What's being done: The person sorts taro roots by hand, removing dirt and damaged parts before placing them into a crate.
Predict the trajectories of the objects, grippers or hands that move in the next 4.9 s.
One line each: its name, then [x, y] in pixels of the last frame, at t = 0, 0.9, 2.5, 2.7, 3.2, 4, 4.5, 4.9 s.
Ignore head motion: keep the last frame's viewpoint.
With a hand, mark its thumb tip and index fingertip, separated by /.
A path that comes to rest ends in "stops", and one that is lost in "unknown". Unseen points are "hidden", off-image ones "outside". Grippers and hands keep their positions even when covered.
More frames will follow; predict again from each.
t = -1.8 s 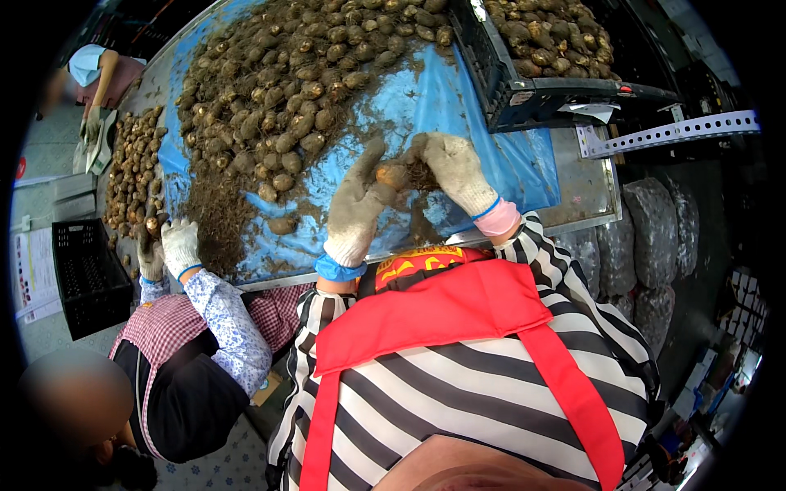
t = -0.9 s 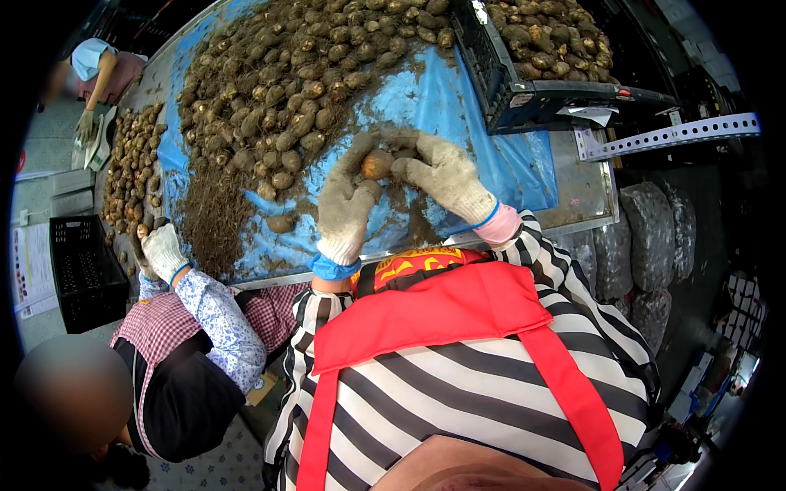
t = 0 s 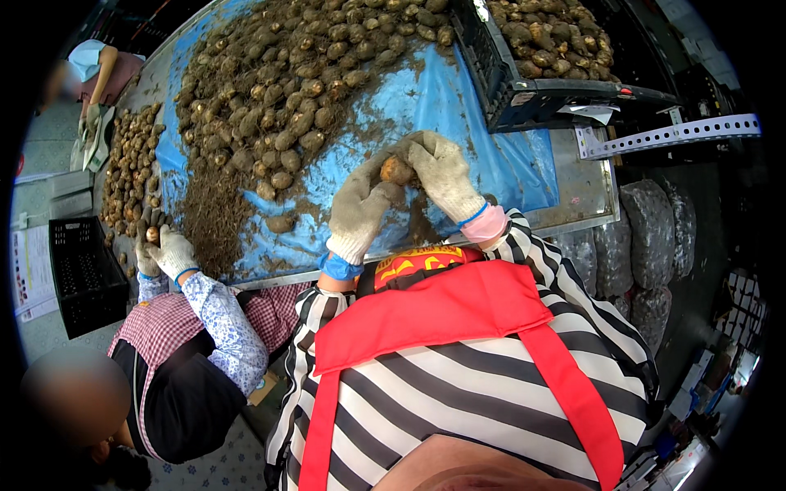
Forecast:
left hand: [391, 184]/[381, 154] [395, 191]/[374, 158] [394, 193]/[375, 159] [395, 193]/[377, 161] [392, 189]/[384, 170] [267, 150]/[271, 142] [324, 193]/[331, 184] [338, 201]/[338, 188]
right hand: [407, 149]/[399, 149] [401, 153]/[394, 149] [415, 164]/[409, 156] [410, 171]/[405, 162] [428, 185]/[432, 177] [420, 179]/[411, 162] [408, 170]/[407, 165] [408, 97]/[406, 83]

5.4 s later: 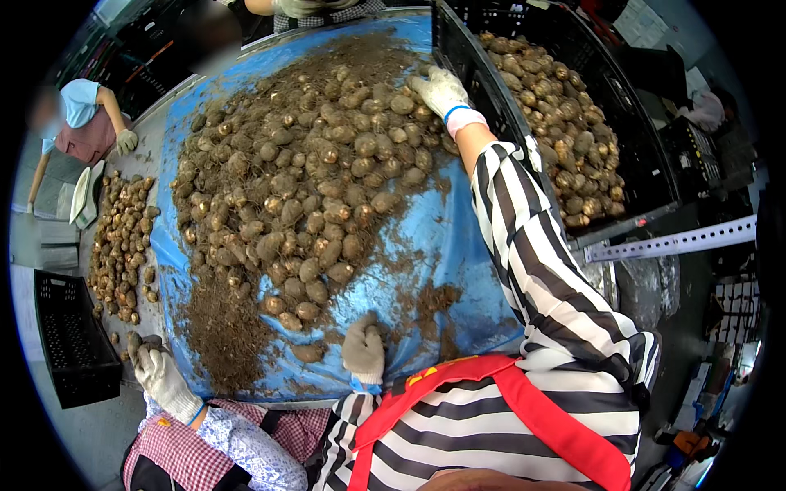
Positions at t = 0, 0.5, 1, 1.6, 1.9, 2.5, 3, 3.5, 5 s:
left hand: [371, 328]/[364, 314] [374, 324]/[369, 313] [367, 324]/[363, 311] [377, 331]/[374, 317] [376, 321]/[371, 305] [368, 317]/[364, 301] [368, 316]/[364, 304] [371, 313]/[364, 300] [378, 325]/[384, 309]
right hand: [407, 79]/[422, 70] [377, 144]/[389, 130] [364, 196]/[362, 175] [411, 114]/[426, 90] [418, 143]/[428, 128] [410, 216]/[415, 186] [426, 171]/[444, 155] [402, 256]/[408, 218] [439, 308]/[432, 286]

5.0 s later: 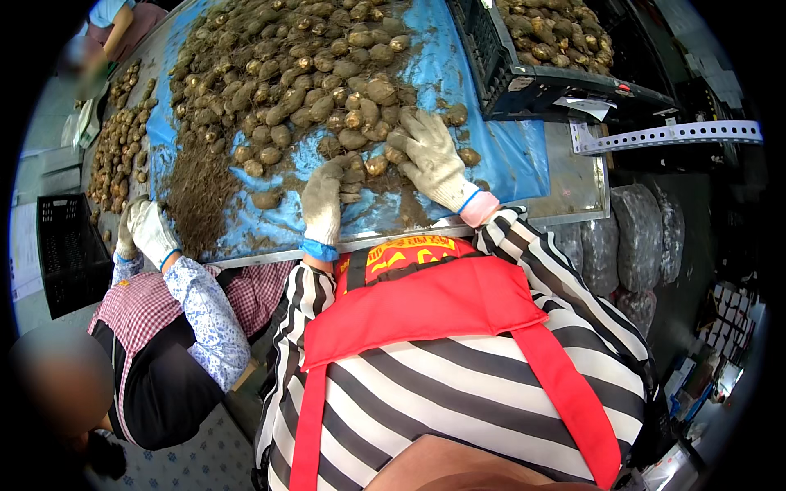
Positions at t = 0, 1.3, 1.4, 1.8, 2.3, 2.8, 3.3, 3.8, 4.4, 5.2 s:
brown taro root with pale tip: [377, 166] [373, 142] [375, 145] [394, 162] [374, 145] [385, 154] [393, 156] [394, 154] [389, 156] [394, 166]
left hand: [334, 169]/[344, 158] [381, 151]/[376, 130] [383, 157]/[373, 129] [403, 175]/[391, 144] [374, 162]/[364, 128] [381, 167]/[375, 129] [395, 170]/[389, 132] [392, 169]/[377, 132] [391, 169]/[380, 133] [393, 185]/[378, 129]
right hand: [404, 167]/[395, 139] [415, 161]/[412, 146] [421, 162]/[420, 147] [404, 163]/[401, 144] [411, 177]/[412, 165] [395, 177]/[400, 172] [411, 149]/[411, 134] [409, 166]/[424, 161] [411, 145]/[403, 132] [414, 157]/[416, 150]

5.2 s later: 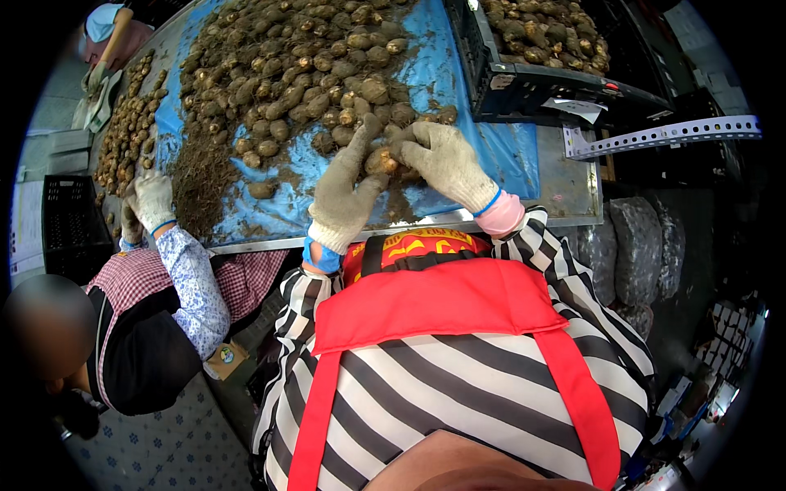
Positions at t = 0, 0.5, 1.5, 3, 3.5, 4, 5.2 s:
brown taro root with pale tip: [382, 161] [383, 163] [380, 171] [388, 181] [392, 181] [390, 179] [386, 174]
left hand: [378, 178]/[366, 124] [380, 178]/[375, 141] [375, 168]/[374, 149] [387, 177]/[378, 144] [397, 181]/[375, 135] [392, 178]/[370, 132] [384, 181]/[374, 136]
right hand: [399, 151]/[403, 147] [409, 148]/[401, 144] [397, 169]/[383, 149] [407, 172]/[393, 161] [396, 150]/[396, 143] [406, 169]/[399, 158] [405, 144]/[403, 136]

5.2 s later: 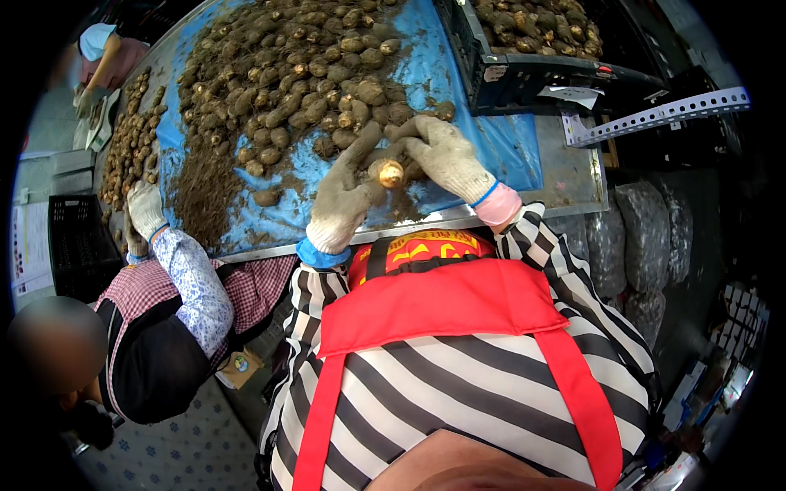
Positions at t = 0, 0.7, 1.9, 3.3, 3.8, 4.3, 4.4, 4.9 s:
brown taro root with pale tip: [388, 173] [370, 155] [365, 164] hidden hidden hidden hidden hidden
oblong brown taro root: hidden hidden [390, 164] [396, 150] [398, 149] [400, 155] [399, 167] hidden
left hand: [386, 179]/[375, 136] [378, 171]/[365, 134] [350, 168]/[356, 148] [399, 158]/[392, 129] [400, 155]/[385, 109] [395, 156]/[406, 133] [391, 165]/[404, 140] [185, 133]/[188, 115]
right hand: [405, 142]/[403, 135] [388, 165]/[390, 155] [398, 170]/[391, 140] [414, 148]/[417, 142] [408, 151]/[406, 139] [429, 148]/[431, 139] [434, 151]/[434, 147] [484, 150]/[482, 142]

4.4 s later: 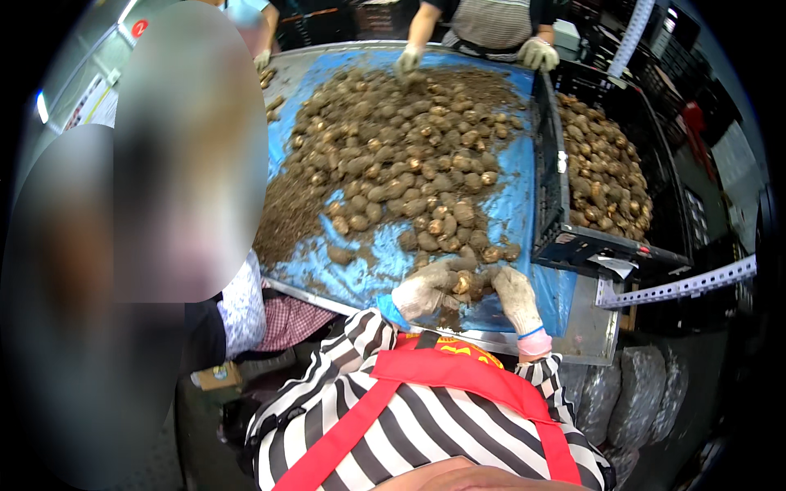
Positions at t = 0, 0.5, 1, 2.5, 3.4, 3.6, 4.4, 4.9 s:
round taro root with pale tip: hidden [434, 266] hidden [473, 271] [473, 276] [473, 278] [465, 281] [464, 274]
left hand: [458, 279]/[472, 261] [307, 164]/[314, 149] [443, 259]/[454, 254] [477, 270]/[486, 253] [480, 288]/[483, 267] [479, 291]/[480, 268] [464, 283]/[476, 269] [468, 281]/[474, 260]
right hand: [491, 279]/[491, 275] [530, 291]/[529, 283] [503, 294]/[515, 274] [508, 279]/[503, 271] [485, 286]/[488, 271] [490, 281]/[492, 276] [488, 275]/[490, 268] [479, 287]/[483, 282]

